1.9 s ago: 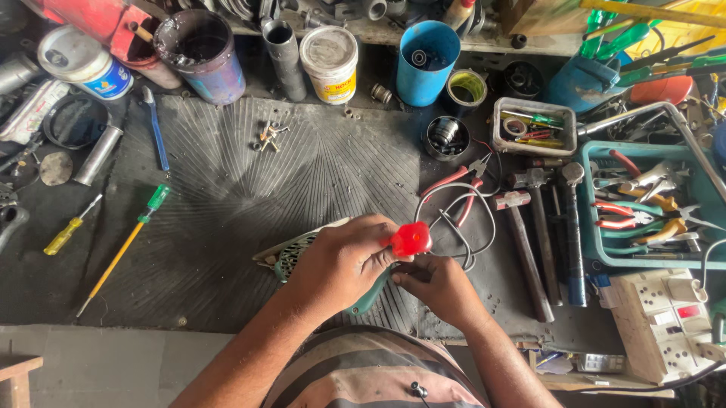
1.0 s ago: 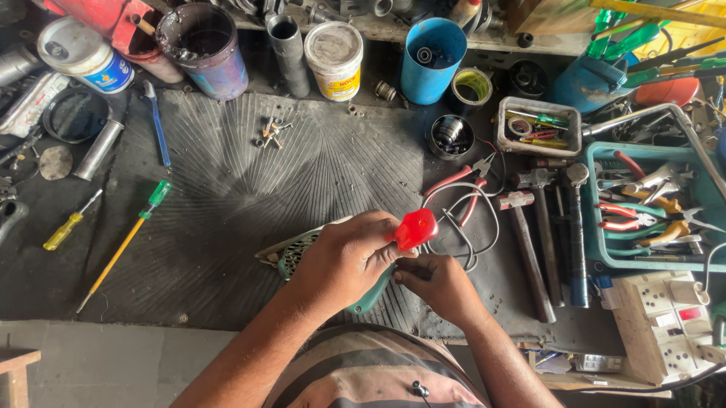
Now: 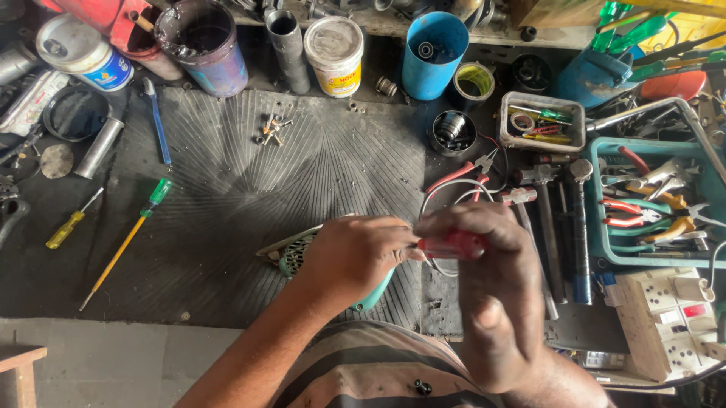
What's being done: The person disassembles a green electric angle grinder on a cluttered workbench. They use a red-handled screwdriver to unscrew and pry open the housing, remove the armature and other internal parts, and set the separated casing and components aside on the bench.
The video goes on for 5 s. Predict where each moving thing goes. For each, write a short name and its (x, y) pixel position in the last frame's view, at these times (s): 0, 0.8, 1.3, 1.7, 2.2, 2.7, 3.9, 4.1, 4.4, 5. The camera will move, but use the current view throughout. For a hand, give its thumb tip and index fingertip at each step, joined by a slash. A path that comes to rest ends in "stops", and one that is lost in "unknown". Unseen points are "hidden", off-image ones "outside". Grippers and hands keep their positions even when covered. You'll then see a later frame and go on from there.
red-handled screwdriver: (440, 245) (446, 209) (412, 208) (429, 197) (409, 220) (362, 220) (421, 265) (437, 227) (468, 275) (433, 231)
green electric grinder: (329, 260) (334, 253) (324, 241) (327, 255) (322, 259) (304, 243) (331, 286) (336, 291) (336, 292) (330, 274)
left hand: (421, 260)/(412, 244) (377, 243)/(364, 203) (354, 244)/(353, 226) (355, 245)/(349, 235) (355, 244)/(348, 237) (350, 242)/(343, 235) (358, 252)/(346, 246) stops
right hand: (483, 314)/(464, 234) (494, 198)/(472, 186) (469, 168)/(448, 205) (467, 178)/(439, 189) (476, 188)/(443, 214) (435, 200)/(416, 236) (498, 276)/(479, 284) (501, 227)/(472, 246) (528, 319)/(505, 302) (507, 157)/(474, 187)

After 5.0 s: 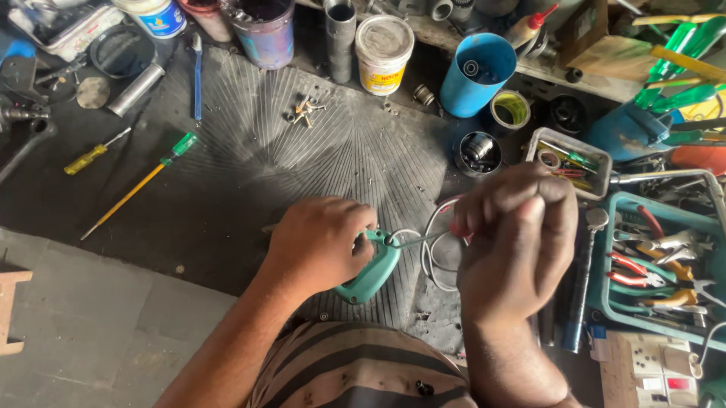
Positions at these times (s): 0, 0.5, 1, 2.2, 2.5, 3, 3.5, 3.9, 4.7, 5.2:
red-handled screwdriver: (458, 229) (453, 246) (457, 262) (466, 226) (499, 244) (530, 254) (516, 253) (506, 252) (450, 249) (452, 233)
left hand: (364, 240)/(360, 230) (366, 240)/(364, 231) (371, 244)/(364, 233) (369, 242)/(364, 235) (369, 243)/(365, 234) (489, 279)/(555, 261) (506, 261)/(465, 232) (545, 318)/(567, 289) (436, 261)/(450, 235) (434, 256)/(445, 238)
right hand: (550, 172)/(508, 195) (564, 257)/(511, 284) (566, 262)/(517, 274) (533, 233)/(484, 213) (600, 235)/(485, 257) (496, 317)/(451, 260) (424, 271)/(453, 226) (427, 252)/(431, 212) (421, 254)/(418, 247) (410, 252)/(405, 243)

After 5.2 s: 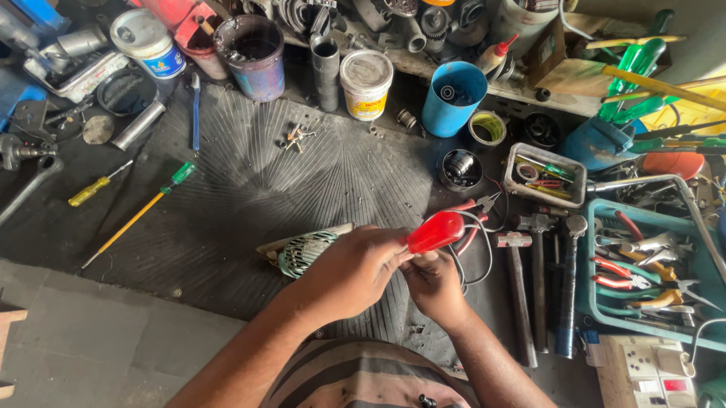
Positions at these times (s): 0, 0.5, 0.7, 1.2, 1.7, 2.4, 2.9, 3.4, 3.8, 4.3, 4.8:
red-handled screwdriver: (429, 236) (434, 245) (406, 236) (349, 257) (105, 278) (225, 321) (267, 322) (285, 318) (284, 308) (307, 314) (387, 357)
left hand: (413, 258)/(423, 241) (406, 260)/(406, 241) (413, 254)/(393, 226) (377, 267)/(380, 249) (201, 293)/(199, 278) (280, 319)/(276, 306) (309, 318)/(312, 308) (318, 324)/(323, 314) (324, 308)/(328, 300) (333, 317)/(348, 308) (370, 343)/(381, 333)
right hand: (397, 262)/(392, 253) (395, 271)/(401, 259) (396, 276)/(399, 256) (391, 273)/(392, 253) (343, 191)/(343, 182) (359, 213)/(362, 208) (383, 301)/(371, 299) (374, 283)/(364, 274) (376, 268)/(368, 260) stops

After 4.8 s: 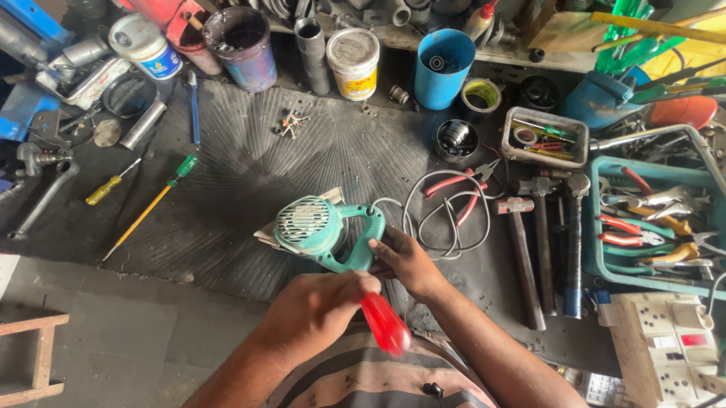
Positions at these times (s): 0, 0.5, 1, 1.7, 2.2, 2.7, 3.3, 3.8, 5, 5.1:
red-handled screwdriver: (377, 313) (353, 261) (365, 289) (328, 251) (348, 273) (388, 302) (248, 176) (340, 258) (380, 282) (365, 273)
green electric grinder: (320, 229) (321, 228) (330, 222) (307, 226) (308, 218) (296, 197) (302, 209) (306, 220) (310, 230) (310, 227)
left hand: (361, 301)/(368, 289) (355, 279)/(356, 270) (346, 265)/(361, 252) (321, 228)/(323, 209) (331, 218)/(320, 191) (319, 202)/(313, 180) (319, 200)/(312, 180) (322, 209)/(316, 181) (360, 290)/(368, 274) (353, 285)/(358, 269)
right hand: (373, 241)/(366, 237) (373, 242)/(366, 239) (370, 293)/(340, 280) (347, 250)/(325, 271) (400, 297)/(390, 318) (422, 306)/(425, 328) (263, 144)/(287, 214) (406, 255)/(406, 286) (333, 335)/(344, 288) (333, 309)/(344, 271)

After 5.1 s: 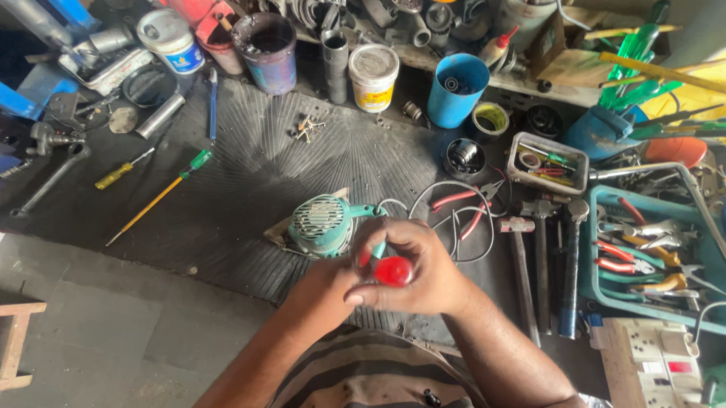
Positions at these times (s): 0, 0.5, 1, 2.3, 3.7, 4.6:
red-handled screwdriver: (389, 271) (384, 249) (379, 249) (487, 203) (345, 252) (265, 220)
left hand: (365, 286)/(372, 271) (367, 272)/(377, 252) (369, 267)/(355, 256) (354, 280)/(354, 274) (330, 263)/(333, 278) (359, 255)/(359, 266)
right hand: (356, 303)/(368, 268) (375, 267)/(369, 257) (367, 277)/(363, 258) (480, 194)/(482, 193) (375, 250)/(350, 272) (308, 181)/(310, 215)

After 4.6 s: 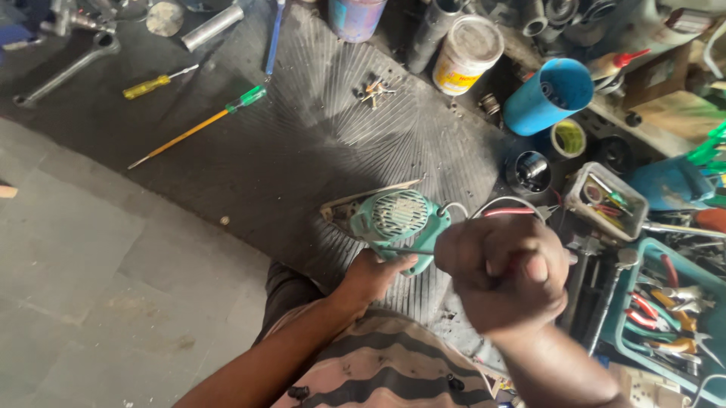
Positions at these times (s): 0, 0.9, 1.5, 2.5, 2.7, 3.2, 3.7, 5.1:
red-handled screwdriver: (437, 254) (481, 259) (502, 262) (440, 223) (427, 230) (442, 246) (446, 241) (441, 285)
left hand: (417, 256)/(407, 264) (417, 272)/(414, 261) (418, 270)/(408, 262) (415, 256)/(403, 245) (407, 250)/(400, 239) (412, 249)/(402, 238) (385, 258)/(375, 246) (406, 76)/(411, 77)
right hand: (552, 245)/(490, 260) (594, 215)/(462, 245) (540, 290)/(471, 276) (432, 247)/(444, 209) (412, 255)/(419, 234) (414, 264)/(425, 248) (419, 252)/(421, 242) (450, 311)/(448, 303)

